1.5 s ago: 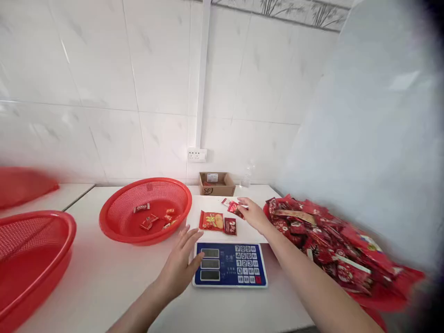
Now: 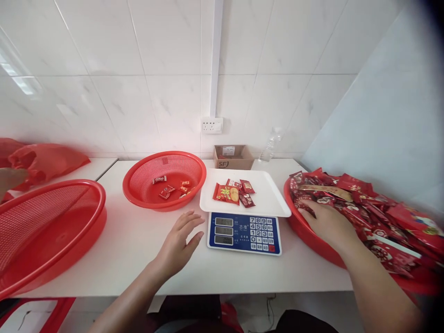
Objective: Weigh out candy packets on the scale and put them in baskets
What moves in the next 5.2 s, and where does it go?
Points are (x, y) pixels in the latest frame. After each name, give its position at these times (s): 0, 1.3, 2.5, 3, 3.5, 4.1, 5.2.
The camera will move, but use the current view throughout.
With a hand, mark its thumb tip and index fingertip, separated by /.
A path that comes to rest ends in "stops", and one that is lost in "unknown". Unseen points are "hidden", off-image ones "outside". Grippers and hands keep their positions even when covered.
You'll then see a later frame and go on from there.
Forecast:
red plastic basket: (165, 179) (165, 179) (165, 179) (165, 179) (164, 173) (132, 169) (70, 187)
red plastic basket: (47, 231) (47, 231) (47, 231) (47, 231) (47, 231) (47, 229) (161, 184)
left hand: (199, 233)/(204, 222) (201, 236)/(207, 225) (207, 238)/(214, 228) (210, 235)/(217, 224) (173, 189)/(172, 183) (87, 197)/(97, 185) (123, 184)/(120, 183)
right hand: (302, 207)/(299, 202) (324, 210)/(305, 201) (295, 210)/(292, 206) stops

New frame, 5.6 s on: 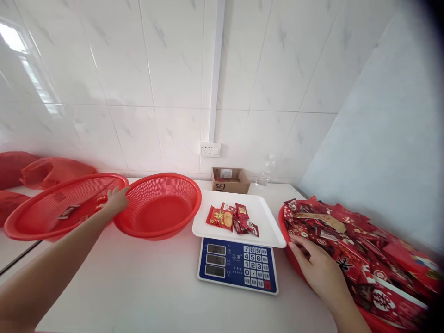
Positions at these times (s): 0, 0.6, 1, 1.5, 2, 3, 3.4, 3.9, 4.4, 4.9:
red plastic basket: (157, 205) (157, 205) (157, 205) (157, 205) (157, 205) (157, 205) (157, 205) (157, 205) (155, 204) (140, 201)
red and yellow snack packet: (219, 218) (223, 218) (190, 198) (150, 210) stops
small red and white candy packet: (228, 208) (228, 208) (228, 208) (233, 210) (166, 204) stops
small square red candy packet: (241, 211) (241, 211) (241, 211) (241, 211) (241, 211) (241, 211) (252, 215) (181, 198) (167, 198) (141, 197)
dark red candy packet: (239, 226) (239, 226) (239, 226) (239, 226) (239, 226) (247, 228) hidden hidden hidden (163, 208)
long dark red candy packet: (252, 228) (252, 228) (252, 228) (252, 228) (252, 228) (252, 228) (245, 219) (178, 199) (180, 204) (181, 209)
left hand: (139, 197)/(141, 188) (228, 231)/(229, 210) (196, 203)/(195, 191) (233, 217)/(234, 209) (221, 216)/(222, 202) (253, 233)/(248, 208) (255, 226)/(253, 218) (188, 203)/(187, 199) (199, 213)/(202, 203) (220, 232)/(226, 221)
right hand: (292, 243)/(289, 239) (292, 243)/(289, 239) (292, 243)/(289, 238) (292, 242)/(288, 238) (292, 243)/(288, 237) (293, 243)/(287, 238) (292, 243)/(287, 238) (291, 245)/(288, 239) (296, 241)/(290, 235) (314, 229)/(308, 229)

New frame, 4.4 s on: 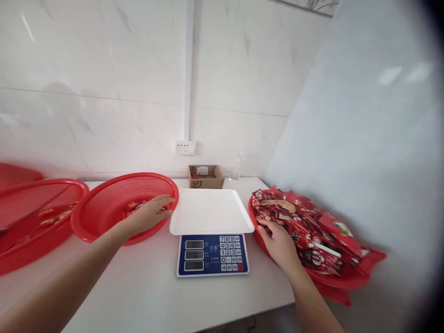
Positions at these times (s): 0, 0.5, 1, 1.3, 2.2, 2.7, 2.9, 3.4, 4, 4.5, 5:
red plastic basket: (125, 208) (111, 209) stops
small square red candy packet: (141, 204) (120, 211) stops
small dark red patterned candy packet: hidden hidden (208, 202) (199, 205) (197, 208) (196, 208) (189, 204) (187, 206) stops
long yellow snack packet: (279, 204) (279, 204) (279, 204) (279, 204) (279, 204) (279, 204) (279, 204) (201, 202) (194, 197) stops
flat red candy packet: hidden hidden hidden hidden hidden (226, 196) (199, 203) (195, 217) stops
red KitKat packet: hidden hidden hidden hidden hidden (230, 209) (202, 211) stops
left hand: (176, 212)/(179, 202) (198, 228)/(203, 216) (195, 222)/(199, 210) (193, 222)/(198, 208) (197, 230)/(203, 214) (196, 230)/(200, 218) (196, 227)/(197, 209) (200, 232)/(201, 210) (186, 206)/(188, 194) (155, 197)/(156, 180) (160, 198)/(163, 183)
right hand: (262, 226)/(258, 221) (275, 213)/(270, 214) (220, 201)/(218, 195) (266, 204)/(260, 195) (261, 216)/(257, 214) (236, 192)/(233, 193) (208, 195)/(206, 194) (201, 200)/(208, 213) (232, 205)/(232, 199) (263, 222)/(263, 221) (260, 222)/(263, 226)

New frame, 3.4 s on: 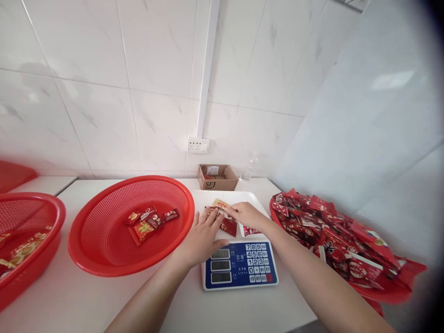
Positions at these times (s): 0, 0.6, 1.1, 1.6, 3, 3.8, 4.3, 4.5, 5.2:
long yellow snack packet: (224, 206) (234, 205) stops
red candy packet with white label: hidden hidden hidden hidden (309, 230) (309, 229) (310, 230) (308, 228) (229, 214)
left hand: (229, 241)/(226, 215) (218, 214)/(217, 199) (194, 207)/(193, 186) (198, 206)/(199, 188) (205, 211)/(205, 192) (210, 213)/(210, 195) (217, 217)/(217, 199) (218, 218)/(218, 199) (214, 217)/(212, 198)
right hand: (225, 205)/(232, 219) (260, 210)/(257, 204) (291, 229)/(287, 227) (289, 229)/(289, 232) (302, 228)/(302, 225) (301, 230)/(299, 230) (303, 229)/(300, 227) (298, 226)/(295, 219) (233, 209)/(232, 201)

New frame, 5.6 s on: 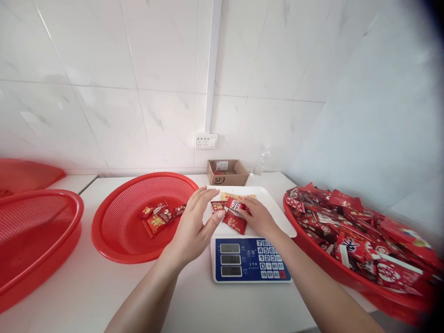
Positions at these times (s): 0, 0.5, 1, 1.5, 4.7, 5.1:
red plastic basket: (146, 216) (146, 216) (146, 216) (146, 216) (96, 306) outside
long yellow snack packet: (237, 198) (237, 198) (251, 196) (252, 205) (261, 208) (261, 208)
left hand: (222, 211)/(220, 193) (221, 211)/(220, 193) (221, 212)/(219, 193) (222, 213)/(222, 195) (69, 250)/(67, 245) (94, 235)/(111, 224)
right hand: (239, 208)/(236, 200) (247, 202)/(245, 197) (262, 196)/(262, 189) (265, 211)/(263, 204) (307, 240)/(302, 228) (306, 239)/(302, 228)

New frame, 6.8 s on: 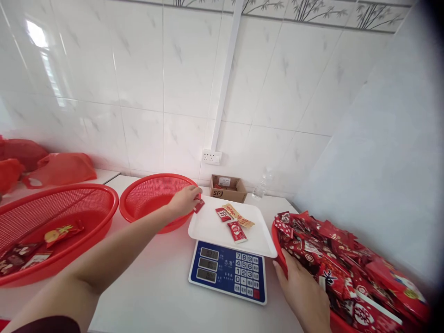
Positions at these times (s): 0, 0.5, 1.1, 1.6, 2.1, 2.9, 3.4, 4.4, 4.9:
red plastic basket: (160, 201) (160, 201) (160, 201) (160, 201) (160, 201) (156, 193) (164, 192) stops
small dark red patterned candy packet: (196, 200) (154, 196) stops
long yellow snack packet: (239, 216) (239, 216) (248, 222) (190, 190) (176, 199) stops
flat red candy packet: (198, 205) (164, 205) stops
red KitKat packet: (237, 231) (237, 231) (234, 220) (198, 213) (155, 205) stops
red candy packet with white label: (223, 215) (228, 218) (231, 220) (167, 210) stops
red wrapper with dark lettering: (330, 277) (330, 277) (330, 277) (330, 277) (330, 277) (330, 277) (337, 275) (201, 254) (206, 269)
left hand: (198, 199)/(202, 196) (233, 243)/(239, 212) (239, 224)/(239, 217) (186, 191)/(188, 191) (200, 244)/(206, 234) (176, 214)/(181, 205) (189, 236)/(193, 230) (200, 263)/(194, 273) unknown
right hand: (280, 262)/(282, 251) (281, 262)/(282, 251) (280, 262)/(283, 251) (279, 263)/(281, 252) (280, 263)/(282, 251) (281, 264)/(282, 249) (336, 267)/(341, 254) (208, 249)/(205, 248) (204, 265)/(206, 278)

